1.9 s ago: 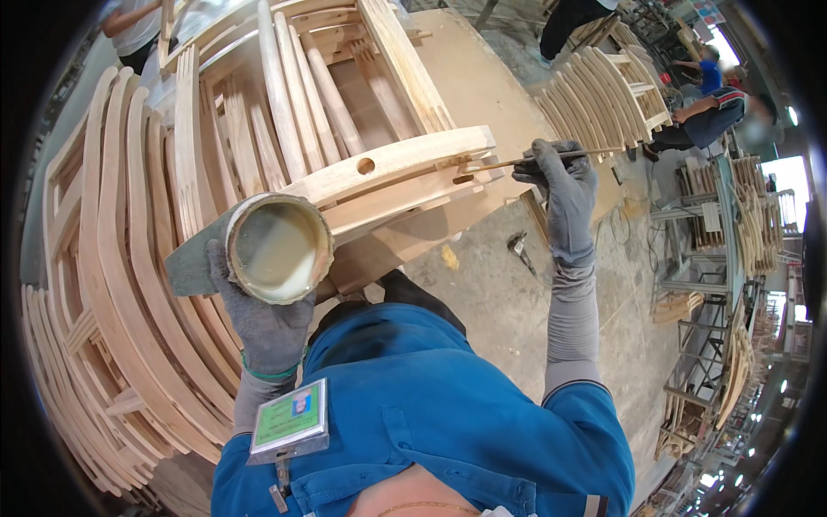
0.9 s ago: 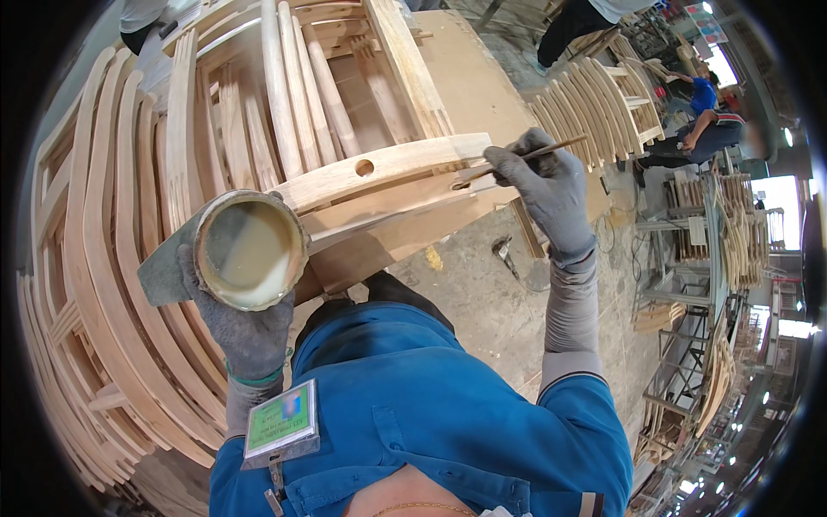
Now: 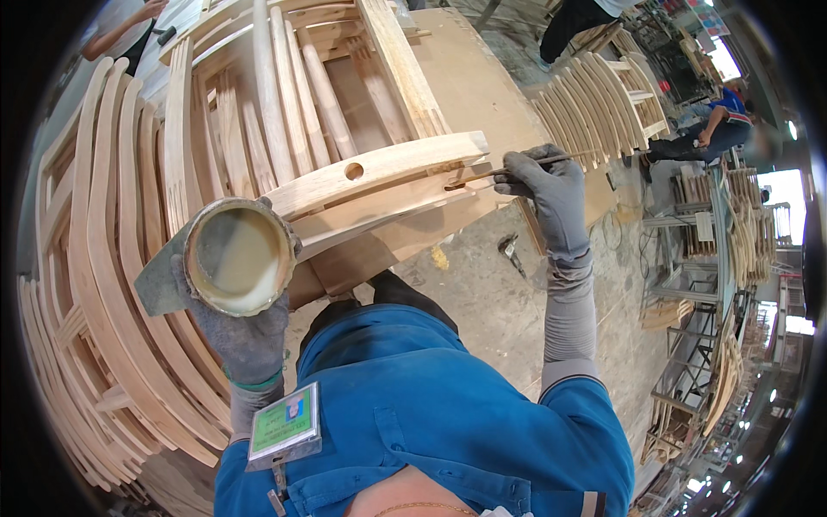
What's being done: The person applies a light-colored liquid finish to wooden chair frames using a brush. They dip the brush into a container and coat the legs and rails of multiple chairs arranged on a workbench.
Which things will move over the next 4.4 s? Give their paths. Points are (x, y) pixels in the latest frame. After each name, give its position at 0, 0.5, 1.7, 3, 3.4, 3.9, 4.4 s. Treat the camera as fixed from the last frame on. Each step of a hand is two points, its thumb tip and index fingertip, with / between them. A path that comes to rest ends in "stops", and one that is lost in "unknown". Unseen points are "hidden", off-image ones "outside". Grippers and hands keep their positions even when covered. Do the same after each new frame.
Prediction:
white cup of glue: (238, 256) (243, 249) (224, 265) (188, 310) (201, 296) (219, 410) (245, 508)
thin wooden brush: (517, 169) (533, 172) (530, 160) (397, 260) (279, 379) (424, 451) hidden
gray-green sandpaper sheet: (160, 283) (163, 276) (148, 298) (142, 308) (181, 319) (175, 395) (199, 500)
left hand: (191, 267)/(213, 217) (197, 265)/(211, 219) (196, 280)/(192, 232) (156, 316)/(175, 266) (198, 327)/(198, 294) (184, 404)/(193, 382) (215, 511)/(221, 488)
right hand: (514, 156)/(515, 157) (524, 168)/(526, 162) (515, 160)/(519, 155) (423, 283)/(435, 280) (308, 398)/(300, 404) (437, 475)/(442, 450) (406, 506)/(406, 478)

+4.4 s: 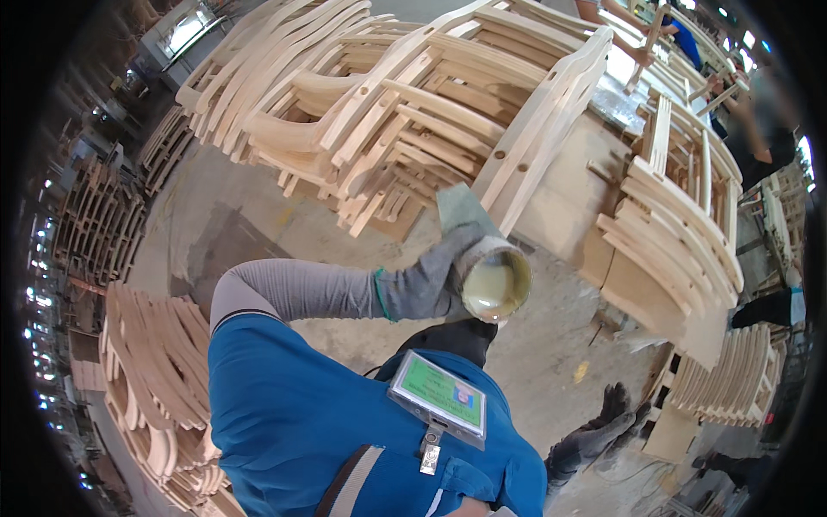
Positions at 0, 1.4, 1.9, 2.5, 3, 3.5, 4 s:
white cup of glue: (492, 278) (341, 119) (358, 86) (338, 76) (339, 84) (331, 91) (307, 102)
thin wooden brush: hidden (490, 184) (478, 74) (369, 69) (358, 93) (380, 71) (396, 71)
gray-green sandpaper sheet: (461, 209) (307, 107) (318, 71) (299, 80) (293, 96) (291, 103) (265, 113)
left hand: (477, 233)/(505, 242) (316, 107)/(342, 104) (324, 74)/(354, 70) (307, 78)/(334, 62) (307, 84)/(333, 73) (308, 99)/(316, 90) (316, 117)/(284, 102)
right hand: (629, 416)/(640, 396) (474, 181)/(503, 155) (482, 83)/(484, 73) (364, 73)/(371, 63) (359, 96)/(371, 86) (381, 71)/(386, 68) (383, 81)/(391, 80)

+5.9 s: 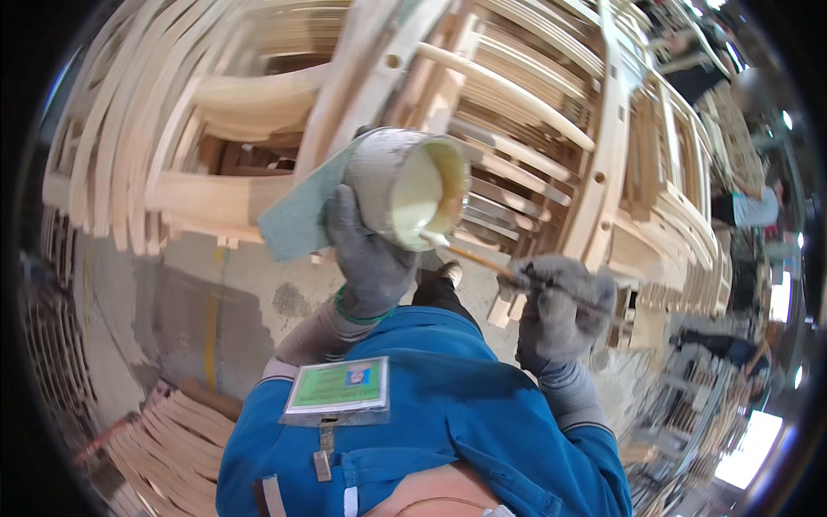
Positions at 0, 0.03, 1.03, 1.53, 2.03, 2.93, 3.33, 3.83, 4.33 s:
white cup of glue: (408, 186) (411, 188) (406, 178) (398, 181) (394, 174) (429, 179) (428, 154) (379, 134) (305, 154)
thin wooden brush: (517, 275) (530, 263) (649, 235) (647, 233) (656, 236) (556, 256) (534, 225) (587, 47) outside
gray-green sandpaper sheet: (297, 220) (299, 212) (318, 170) (309, 174) (300, 168) (296, 185) (300, 174) (283, 170) (225, 202)
left hand: (386, 220)/(350, 164) (388, 218)/(351, 164) (412, 206)/(368, 150) (368, 200)/(362, 146) (362, 190)/(356, 137) (322, 167)/(407, 126) (418, 210)/(355, 129) (413, 166)/(311, 140) (343, 164)/(256, 154)
right hand: (550, 306)/(549, 278) (563, 295)/(557, 268) (643, 222)/(640, 230) (640, 218)/(636, 231) (652, 221)/(650, 232) (564, 261)/(585, 243) (566, 240)/(582, 223) (597, 32)/(583, 30) outside/(512, 1)

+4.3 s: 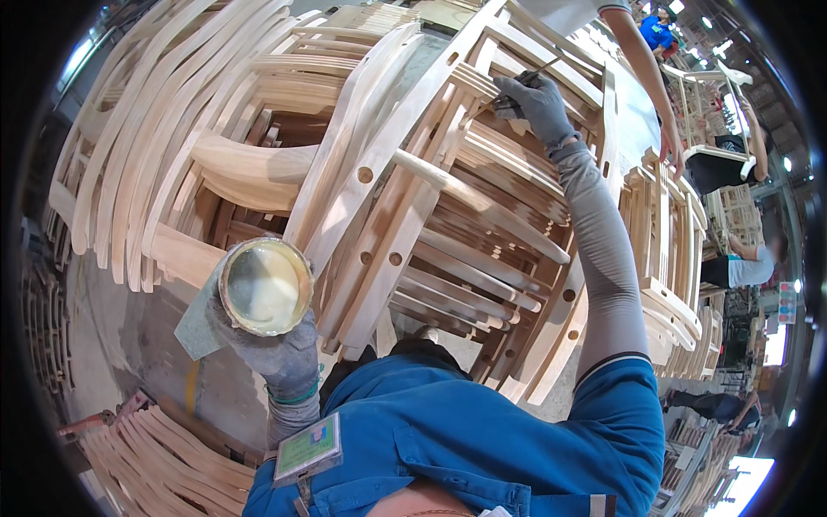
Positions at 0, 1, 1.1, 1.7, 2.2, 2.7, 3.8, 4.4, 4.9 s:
white cup of glue: (265, 286) (251, 294) (250, 294) (328, 299) (333, 309) (322, 285) (296, 260) (289, 255) (281, 257)
thin wooden brush: (523, 81) (514, 103) (499, 123) (467, 354) (436, 403) (618, 322) (634, 187) (634, 186) (617, 255)
gray-green sandpaper sheet: (199, 326) (187, 333) (186, 333) (230, 318) (233, 340) (242, 319) (222, 282) (216, 278) (208, 278)
left hand: (300, 292)/(221, 286) (287, 302)/(213, 292) (288, 303)/(212, 292) (339, 347)/(274, 285) (300, 339)/(279, 267) (334, 318)/(272, 285) (265, 278)/(257, 240) (262, 266)/(256, 229) (241, 276)/(247, 235)
right hand: (500, 79)/(501, 88) (491, 108)/(492, 106) (489, 130)/(487, 124) (440, 354)/(457, 336) (447, 422)/(449, 410) (638, 330)/(636, 315) (625, 183)/(630, 184) (623, 186)/(629, 188) (613, 254)/(612, 251)

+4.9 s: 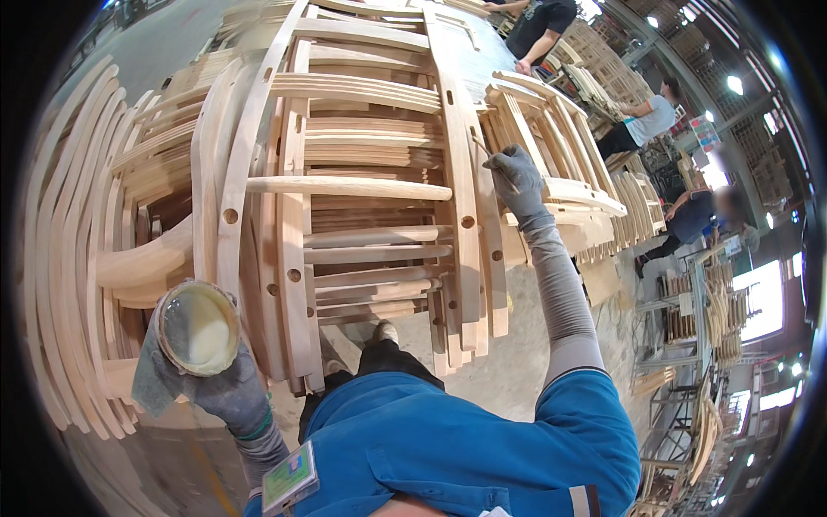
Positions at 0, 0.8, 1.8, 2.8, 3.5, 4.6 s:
white cup of glue: (198, 327) (388, 319) (621, 302) (525, 190) (499, 142) (595, 146)
thin wooden brush: (498, 165) (572, 320) (649, 332) (598, 164) (582, 135) (636, 149)
gray-green sandpaper sheet: (152, 379) (320, 338) (609, 281) (506, 179) (491, 145) (582, 137)
short wooden chair frame: (560, 138) (560, 138) (560, 138) (551, 152) (549, 126) (552, 126)
left hand: (174, 361)/(164, 324) (363, 331)/(357, 286) (617, 285)/(619, 283) (525, 201)/(518, 178) (498, 142)/(487, 133) (592, 134)/(581, 128)
right hand: (493, 166)/(491, 164) (562, 327)/(574, 316) (642, 336)/(650, 330) (587, 165)/(595, 156) (572, 136)/(575, 132) (628, 151)/(633, 145)

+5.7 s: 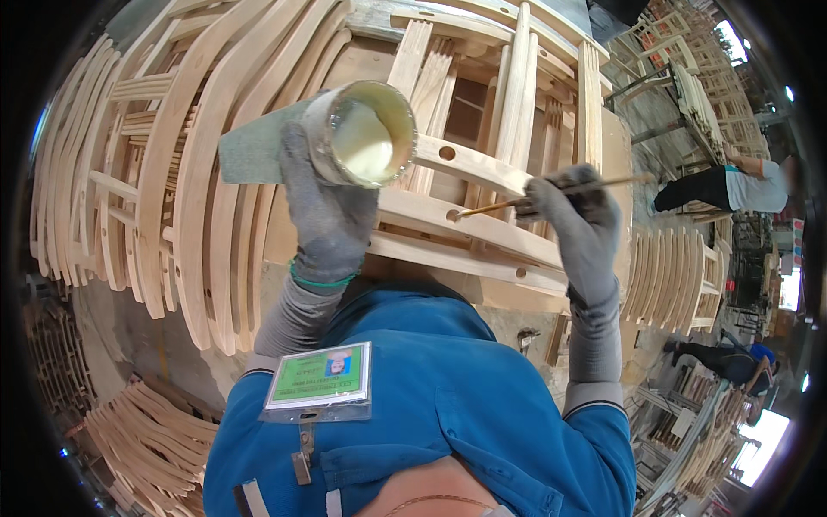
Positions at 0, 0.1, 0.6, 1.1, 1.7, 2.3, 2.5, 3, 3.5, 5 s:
white cup of glue: (359, 134) (350, 138) (326, 154) (341, 154) (378, 139) (375, 96) (329, 88) (297, 86) (296, 82) (352, 82)
thin wooden brush: (549, 196) (536, 192) (513, 193) (541, 208) (500, 254) (572, 17) outside outside outside (641, 81)
gray-green sandpaper sheet: (255, 150) (247, 158) (226, 181) (238, 174) (264, 185) (272, 115) (237, 113) (217, 105) (216, 97) (257, 87)
left hand: (288, 138)/(331, 98) (282, 149)/(319, 111) (254, 170)/(286, 128) (270, 161)/(311, 120) (324, 151)/(331, 100) (307, 103)/(338, 71) (264, 104)/(284, 72) (276, 90)/(258, 77) (321, 87)/(257, 72) (284, 83)/(317, 52)
right hand: (541, 189)/(544, 188) (512, 190)/(520, 197) (477, 196)/(495, 197) (511, 210)/(520, 203) (530, 311)/(552, 300) outside/(577, 5) outside outside outside (638, 85)/(643, 69)

